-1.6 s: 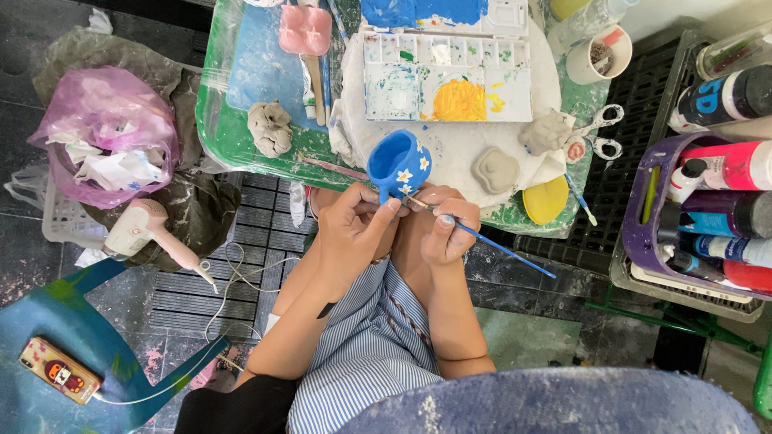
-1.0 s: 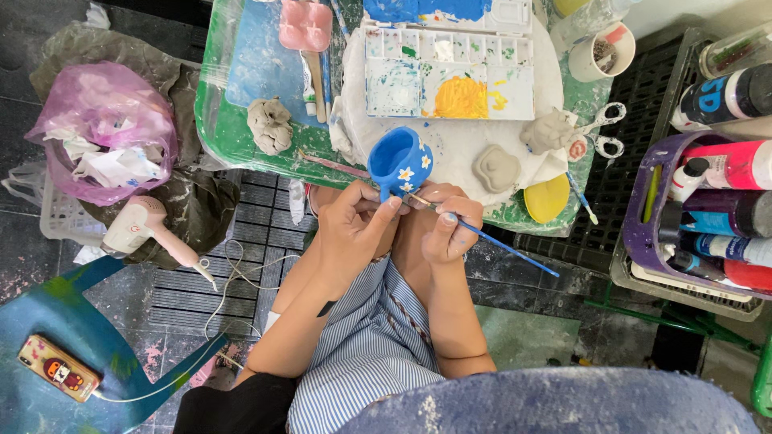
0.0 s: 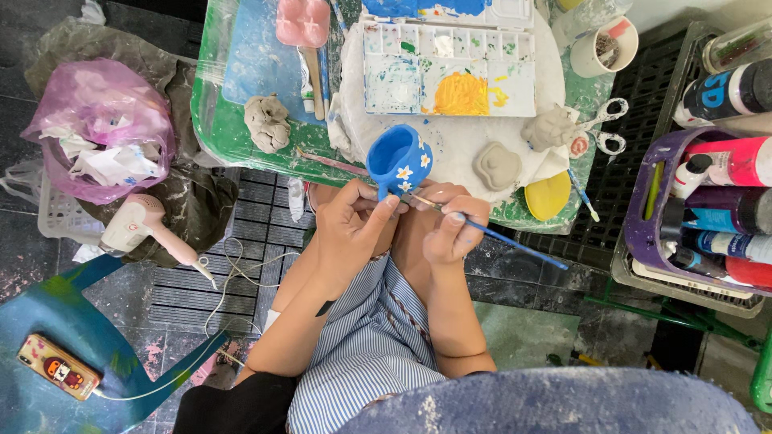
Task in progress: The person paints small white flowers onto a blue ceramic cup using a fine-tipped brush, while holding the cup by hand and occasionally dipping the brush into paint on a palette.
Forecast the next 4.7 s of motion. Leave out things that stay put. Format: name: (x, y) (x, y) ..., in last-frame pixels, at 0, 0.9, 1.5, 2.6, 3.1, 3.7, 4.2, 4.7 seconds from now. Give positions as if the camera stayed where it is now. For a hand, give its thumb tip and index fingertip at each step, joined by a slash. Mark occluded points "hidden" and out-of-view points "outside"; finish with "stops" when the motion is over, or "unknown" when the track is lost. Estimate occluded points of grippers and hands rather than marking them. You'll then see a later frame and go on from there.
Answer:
blue ceramic cup with white flowers: (399, 159) (367, 161) (385, 168) (379, 172) stops
fine-tipped blue paintbrush: (486, 230) (495, 209) (486, 207) (490, 50) (479, 207) (473, 212) stops
left hand: (393, 198)/(385, 202) (345, 196)/(349, 195) (373, 202)/(366, 196) (362, 204)/(358, 202) (361, 202)/(359, 198) (364, 206)/(360, 203) stops
right hand: (455, 216)/(452, 207) (460, 195)/(465, 191) (437, 198)/(437, 194) (449, 42)/(450, 40) (456, 202)/(447, 197) (438, 202)/(435, 194) stops

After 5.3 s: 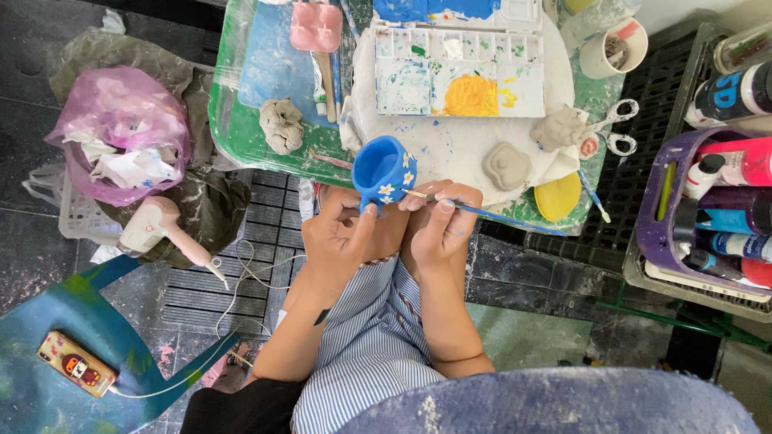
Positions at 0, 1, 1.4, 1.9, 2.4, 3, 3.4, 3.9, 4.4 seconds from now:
right hand: (445, 202)/(441, 194) (448, 201)/(442, 192) (449, 200)/(444, 192) (435, 213)/(434, 205) (429, 210)/(431, 202) stops

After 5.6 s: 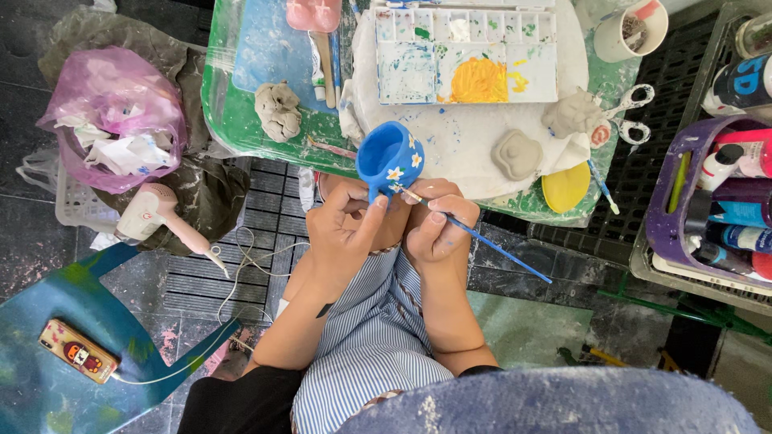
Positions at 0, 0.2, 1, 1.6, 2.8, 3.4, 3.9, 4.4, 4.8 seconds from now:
blue ceramic cup with white flowers: (390, 156) (391, 156) (384, 158) (376, 162) (400, 167) (401, 168) stops
fine-tipped blue paintbrush: (475, 234) (477, 235) (506, 225) (524, 183) (500, 210) (506, 207) (530, 197) (506, 206) (506, 206)
left hand: (381, 198)/(373, 197) (384, 200)/(375, 200) (369, 198)/(366, 196) (348, 189)/(354, 180) (379, 199)/(370, 190) stops
right hand: (433, 210)/(440, 202) (436, 209)/(441, 203) (468, 204)/(466, 196) (486, 160)/(491, 156) (447, 195)/(446, 186) (452, 196)/(452, 187) (475, 190)/(472, 181) (452, 193)/(449, 183) (452, 191)/(450, 184)

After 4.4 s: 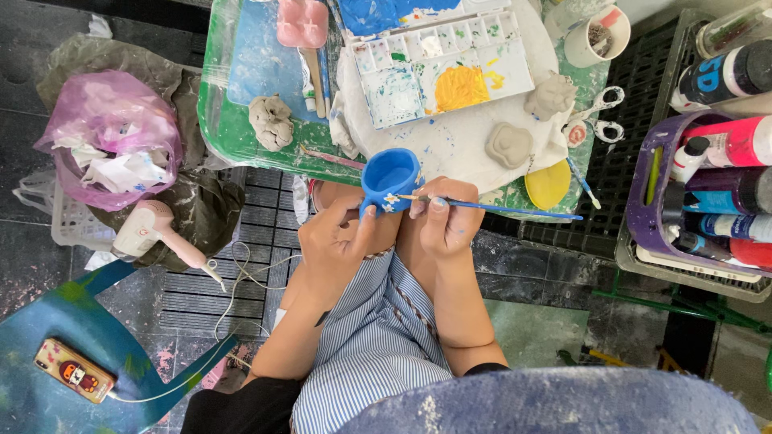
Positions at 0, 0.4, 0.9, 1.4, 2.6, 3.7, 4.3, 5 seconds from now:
blue ceramic cup with white flowers: (391, 180) (392, 179) (392, 179) (393, 179) (382, 178) (367, 168) (370, 171) (375, 175)
fine-tipped blue paintbrush: (489, 207) (488, 207) (497, 205) (494, 205) (569, 204) (453, 12) (494, 183) (473, 187)
left hand: (371, 207)/(366, 198) (372, 207)/(364, 199) (373, 210)/(364, 201) (374, 210)/(365, 201) (357, 203)/(358, 196) (341, 194)/(348, 184) (342, 195)/(348, 188) (348, 200)/(351, 189)
right hand: (437, 197)/(434, 188) (437, 195)/(435, 189) (445, 199)/(445, 191) (443, 196)/(440, 189) (538, 191)/(533, 183) (423, 27)/(428, 25) (474, 175)/(463, 179) (453, 183)/(441, 182)

